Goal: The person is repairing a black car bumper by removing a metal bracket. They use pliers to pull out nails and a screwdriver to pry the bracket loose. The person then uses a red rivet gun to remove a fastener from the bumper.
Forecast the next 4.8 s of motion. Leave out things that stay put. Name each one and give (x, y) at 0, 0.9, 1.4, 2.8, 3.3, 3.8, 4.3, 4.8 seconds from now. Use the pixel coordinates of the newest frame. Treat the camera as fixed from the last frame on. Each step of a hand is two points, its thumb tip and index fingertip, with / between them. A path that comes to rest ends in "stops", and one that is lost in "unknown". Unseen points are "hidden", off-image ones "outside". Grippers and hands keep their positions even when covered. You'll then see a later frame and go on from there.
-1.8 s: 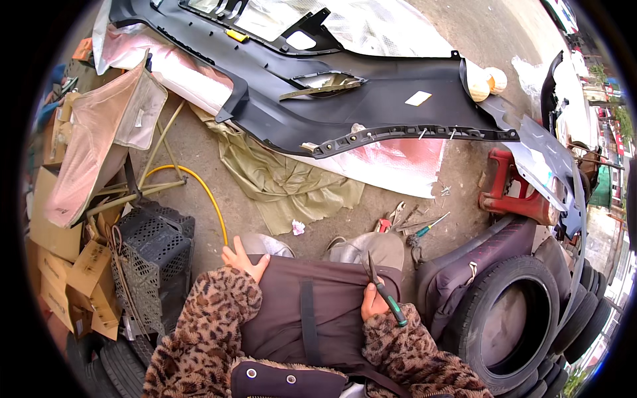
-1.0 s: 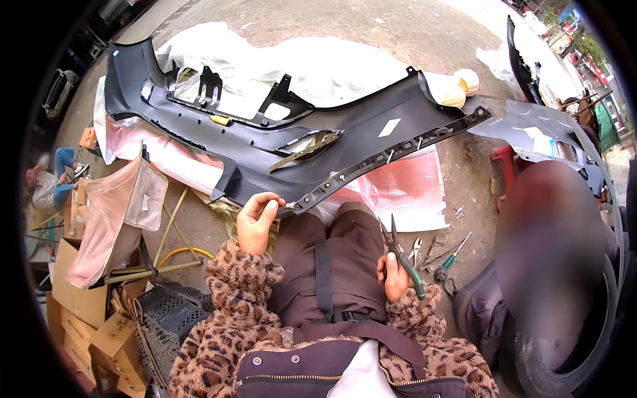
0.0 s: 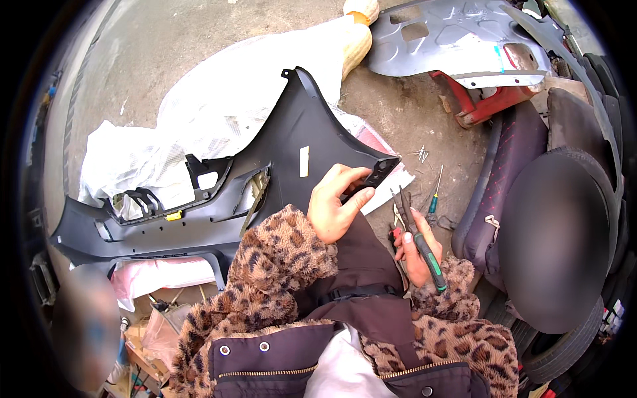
green-handled needle-nose pliers: (416, 237) (418, 270) (397, 237) (390, 299) (378, 319) (367, 327) (357, 322) (372, 317)
long flat metal bracket with holes: (255, 206) (255, 206) (260, 198) (277, 333) (307, 330) (312, 325) (320, 325) (317, 318)
left hand: (373, 194)/(367, 173) (266, 274)/(264, 263) (255, 225)/(245, 218) (270, 341)/(274, 334) (285, 338)/(305, 335) (298, 336)/(283, 307) (309, 336)/(306, 309) (325, 336)/(318, 318)
right hand: (405, 234)/(413, 209) (409, 271)/(410, 254) (384, 236)/(385, 226) (387, 308)/(371, 287) (362, 323)/(356, 314) (347, 320)/(338, 324) (347, 317)/(335, 320) (347, 324)/(349, 317)

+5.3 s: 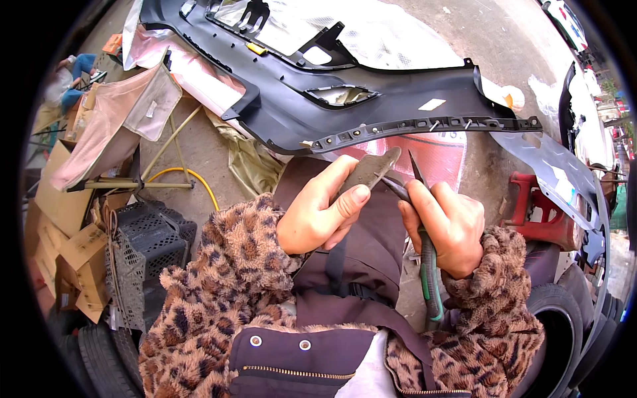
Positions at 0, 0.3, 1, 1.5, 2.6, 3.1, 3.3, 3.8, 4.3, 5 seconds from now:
green-handled needle-nose pliers: (427, 227) (410, 219) (416, 223) (419, 205) (429, 199) (436, 216) (441, 228) (418, 225) (438, 212) (405, 231)
long flat metal bracket with holes: (348, 194) (331, 215) (338, 221) (335, 219) (332, 220) (350, 216) (383, 181) hidden hidden (327, 246)
left hand: (366, 189)/(372, 188) (353, 184)/(361, 189) (358, 190)/(363, 197) (357, 183)/(362, 193) (371, 178)/(372, 184) (402, 168)/(388, 170) (409, 181)/(398, 179) (391, 170)/(383, 173) (388, 171)/(380, 175) (358, 157)/(359, 179)
right hand: (408, 204)/(412, 185) (399, 202)/(404, 187) (413, 208)/(409, 185) (393, 191)/(392, 219) (406, 186)/(401, 204) (405, 201)/(400, 221) (408, 211)/(404, 231) (403, 212)/(411, 202) (395, 210)/(398, 226) (395, 208)/(404, 194)

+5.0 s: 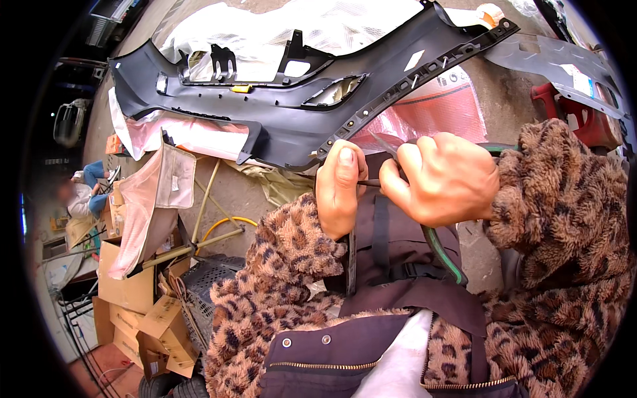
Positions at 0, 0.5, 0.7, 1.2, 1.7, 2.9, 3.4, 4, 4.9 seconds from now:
green-handled needle-nose pliers: (423, 197) (426, 169) (423, 187) (432, 230) (448, 207) (438, 212) (459, 212) (454, 190) (454, 190)
long flat metal bracket with holes: (351, 239) (354, 238) (355, 232) (370, 232) (368, 230) (328, 191) (361, 183) (431, 128) (395, 181)
left hand: (343, 148)/(361, 165) (344, 146)/(360, 164) (347, 145)/(365, 162) (381, 161)/(395, 177) (376, 160)/(393, 176) (292, 99)/(324, 123) (306, 87)/(327, 100) (402, 68)/(405, 84) (344, 114)/(404, 106)
right hand: (404, 179)/(406, 162) (384, 179)/(403, 207) (390, 182)/(394, 214) (415, 206)/(408, 239) (412, 207)/(412, 225) (406, 206)/(408, 195) (461, 206)/(467, 209) (491, 179)/(499, 174) (424, 157)/(426, 140)

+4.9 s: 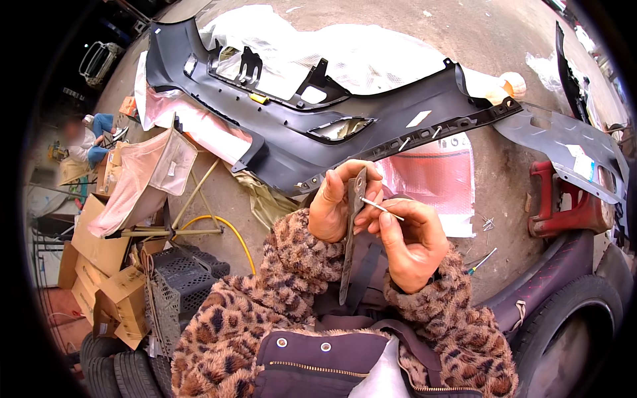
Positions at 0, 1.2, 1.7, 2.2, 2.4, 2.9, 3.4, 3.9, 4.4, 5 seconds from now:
long flat metal bracket with holes: (349, 234) (366, 205) (381, 258) (392, 257) (406, 259) (398, 240) (370, 228) (382, 219) (400, 204) (323, 195)
thin silver rivet: (382, 209) (385, 224) (398, 224) (424, 233) (451, 243) (444, 225) (468, 223) (447, 253) hidden hidden
left hand: (321, 168)/(377, 171) (349, 202)/(379, 183) (378, 209)/(411, 194) (419, 236)/(427, 205) (432, 247)/(437, 220) (425, 200)/(428, 198) (373, 176)/(388, 184) (377, 214)/(380, 230) (397, 205)/(396, 229) (309, 189)/(331, 214)
right hand: (382, 219)/(387, 205) (376, 246)/(386, 222) (403, 240)/(407, 238) (427, 245)/(423, 246) (448, 252)/(460, 250) (431, 236)/(434, 240) (470, 227)/(468, 225) (443, 258)/(441, 258) (416, 265)/(424, 260) (446, 243)/(452, 241)

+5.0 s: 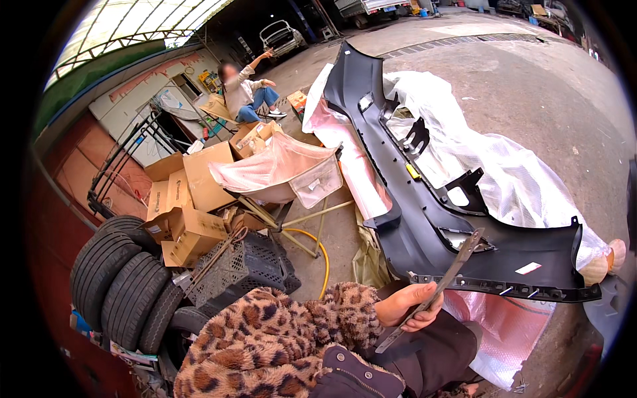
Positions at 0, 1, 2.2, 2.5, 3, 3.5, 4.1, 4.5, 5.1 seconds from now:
green-handled needle-nose pliers: hidden outside (443, 350) (472, 349) (446, 365) (463, 374) (463, 366) (453, 366) (472, 356)
long flat metal bracket with holes: (435, 292) (469, 294) (481, 296) (475, 316) (471, 321) (456, 338) (446, 331) (448, 329) (441, 304)
left hand: (429, 281)/(429, 309) (468, 275)/(480, 299) (472, 306)/(471, 312) (466, 327)/(468, 319) (464, 328)/(458, 332) (455, 346)/(459, 339) (450, 335)/(446, 337) (449, 334)/(447, 333) (441, 288)/(450, 319)
right hand: (481, 385)/(487, 386) (456, 381)/(478, 366) (458, 347)/(469, 350) (460, 350)/(445, 361) (460, 358)/(466, 351) (451, 361)/(434, 369) (436, 355)/(433, 361) (438, 354)/(441, 353) (483, 334)/(493, 331)

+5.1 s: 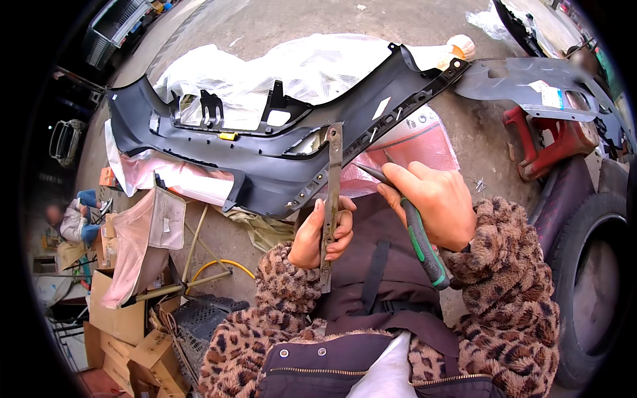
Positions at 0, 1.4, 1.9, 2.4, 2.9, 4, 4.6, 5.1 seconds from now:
green-handled needle-nose pliers: (408, 211) (427, 239) (421, 216) (435, 193) (424, 217) (442, 188) (441, 216) (422, 225)
long flat metal bracket with holes: (331, 206) (367, 240) (364, 248) (369, 243) (368, 240) (372, 245) (345, 232) (329, 231)
left hand: (316, 195)/(353, 207) (370, 203)/(377, 223) (379, 199)/(383, 219) (382, 206)/(394, 216) (378, 196)/(395, 184) (387, 215)/(393, 213) (331, 190)/(351, 209) (304, 193)/(329, 203)
right hand: (391, 188)/(395, 178) (417, 222)/(424, 217) (408, 214)/(419, 208) (410, 203)/(414, 224) (417, 202)/(420, 191) (417, 210)/(428, 229) (421, 206)/(430, 196) (395, 221)/(398, 213)

